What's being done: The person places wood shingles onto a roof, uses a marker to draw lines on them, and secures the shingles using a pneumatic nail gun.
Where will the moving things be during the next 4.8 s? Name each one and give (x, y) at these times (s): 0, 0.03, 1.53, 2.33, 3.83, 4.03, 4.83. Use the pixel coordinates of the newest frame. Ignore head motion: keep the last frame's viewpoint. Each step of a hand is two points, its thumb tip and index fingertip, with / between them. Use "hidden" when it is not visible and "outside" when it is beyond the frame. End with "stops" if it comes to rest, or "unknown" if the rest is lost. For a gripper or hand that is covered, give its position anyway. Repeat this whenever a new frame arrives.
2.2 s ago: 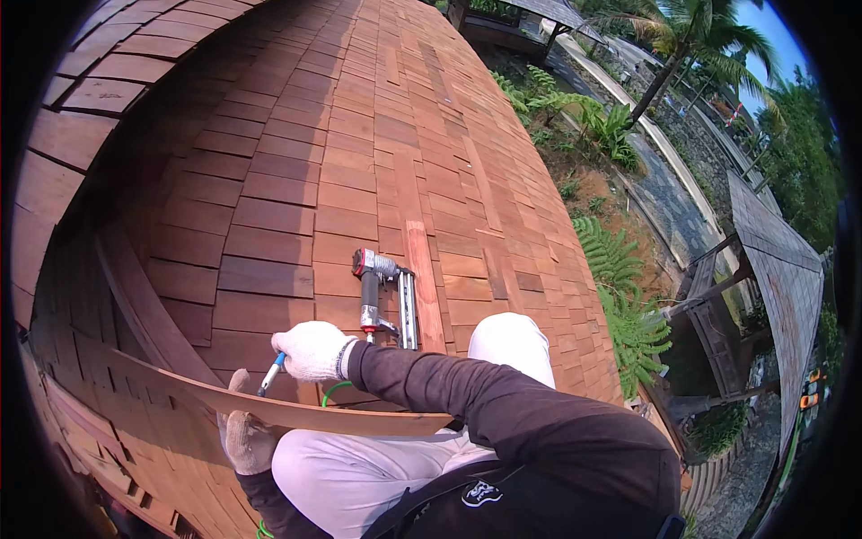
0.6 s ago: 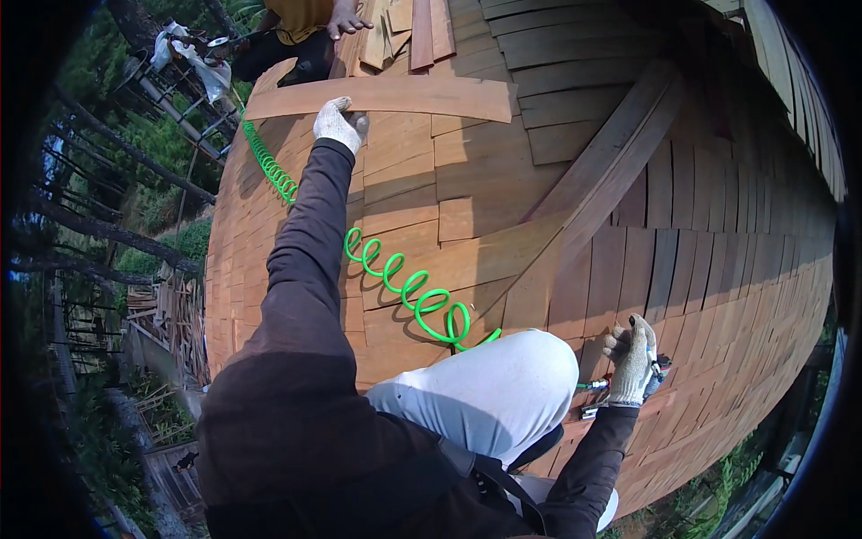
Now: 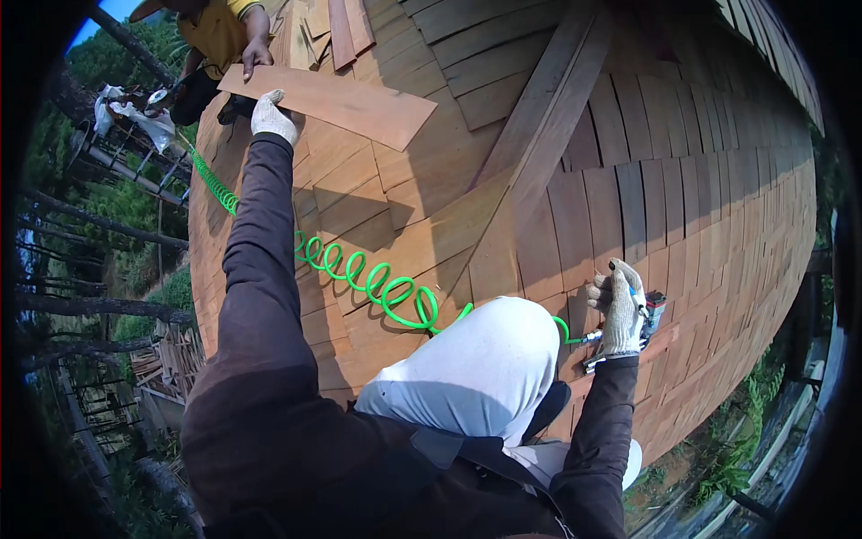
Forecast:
blue and white marker: (640, 309) (641, 309) (586, 300) (579, 244) (569, 210) (572, 211) (576, 203)
left hand: (263, 90)/(268, 84) (256, 89)/(262, 82) (506, 192)/(476, 148) (485, 173)/(476, 169) stops
right hand: (617, 270)/(610, 261) (614, 268)/(608, 259) (579, 272)/(587, 257) (543, 218)/(542, 203) (532, 191)/(533, 180) (534, 190)/(534, 179) (537, 182)/(538, 172)

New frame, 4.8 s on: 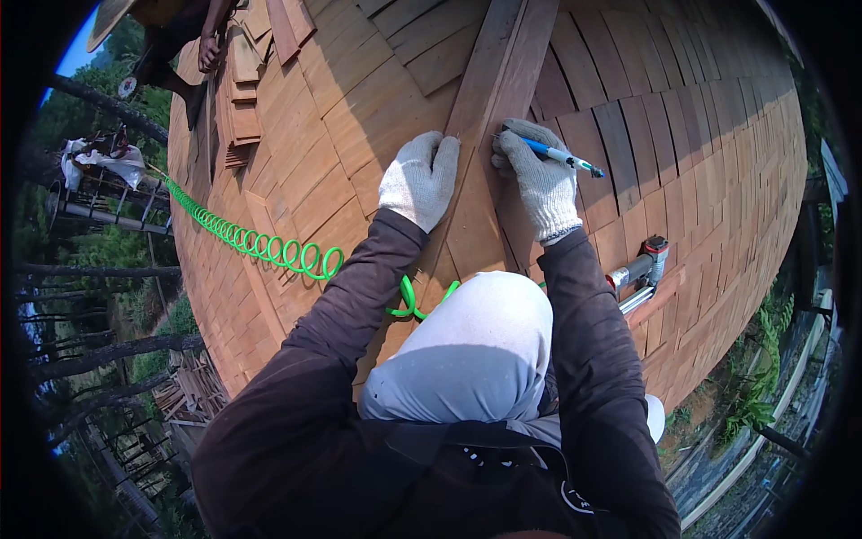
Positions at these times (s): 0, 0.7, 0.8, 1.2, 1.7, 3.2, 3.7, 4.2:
blue and white marker: (555, 154) (561, 150) (562, 147) (588, 159) (616, 234) (559, 251) stops
right hand: (508, 138)/(508, 127) (515, 133)/(515, 123) (517, 128)/(517, 119) (557, 136)/(555, 124) (595, 204)/(594, 190) (530, 224)/(529, 201) stops

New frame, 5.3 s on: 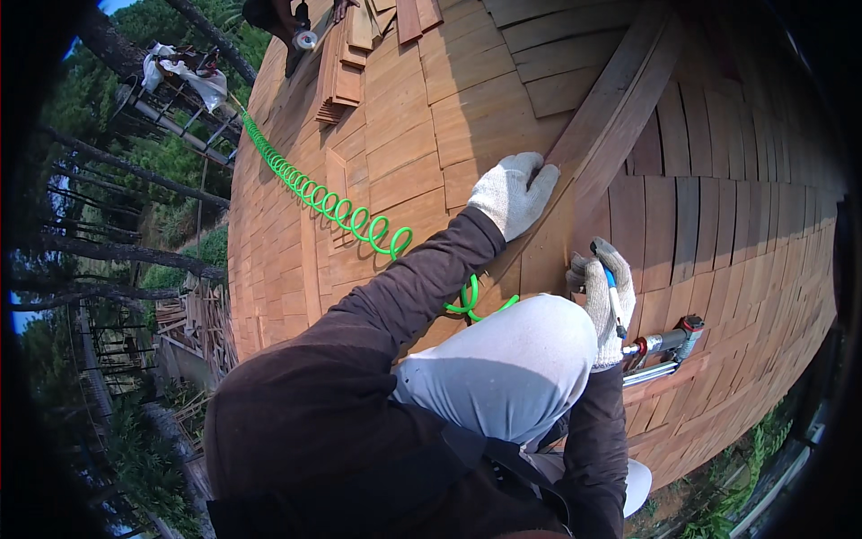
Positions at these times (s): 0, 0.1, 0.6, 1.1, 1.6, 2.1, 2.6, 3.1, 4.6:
blue and white marker: (613, 294) (614, 294) (613, 295) (613, 294) (613, 294) (613, 295) (617, 297) (608, 296) (738, 402)
left hand: (552, 171)/(541, 169) (552, 171)/(541, 170) (551, 171)/(541, 170) (552, 171)/(541, 170) (551, 171)/(541, 170) (551, 171)/(540, 168) (552, 172)/(540, 167) (543, 164)/(530, 161) (541, 169)/(514, 156)
right hand: (594, 265)/(598, 245) (595, 265)/(597, 245) (594, 265)/(597, 245) (593, 264)/(596, 245) (594, 264)/(596, 246) (594, 265)/(596, 247) (598, 263)/(598, 246) (591, 266)/(597, 249) (735, 359)/(737, 345)

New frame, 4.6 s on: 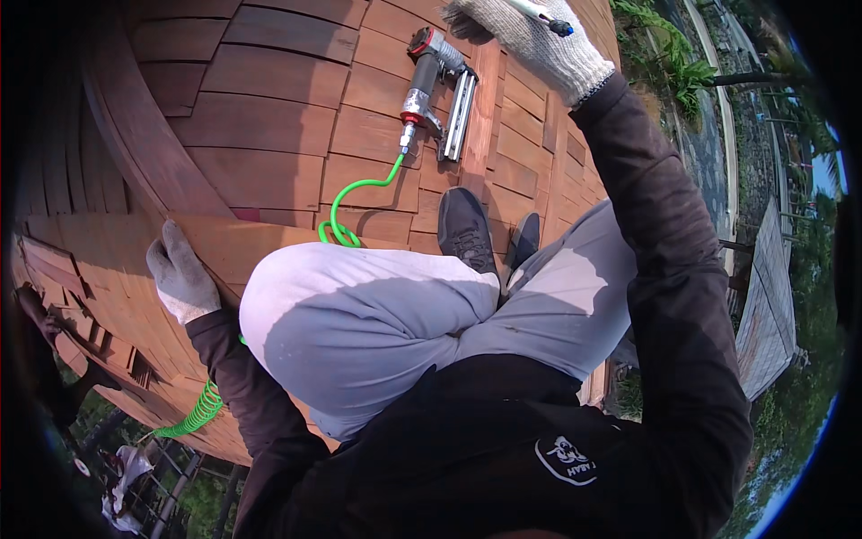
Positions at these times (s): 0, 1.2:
blue and white marker: (533, 12) (402, 103)
left hand: (166, 227)/(164, 238) (143, 274)/(139, 263)
right hand: (453, 2)/outside (395, 98)/(389, 90)

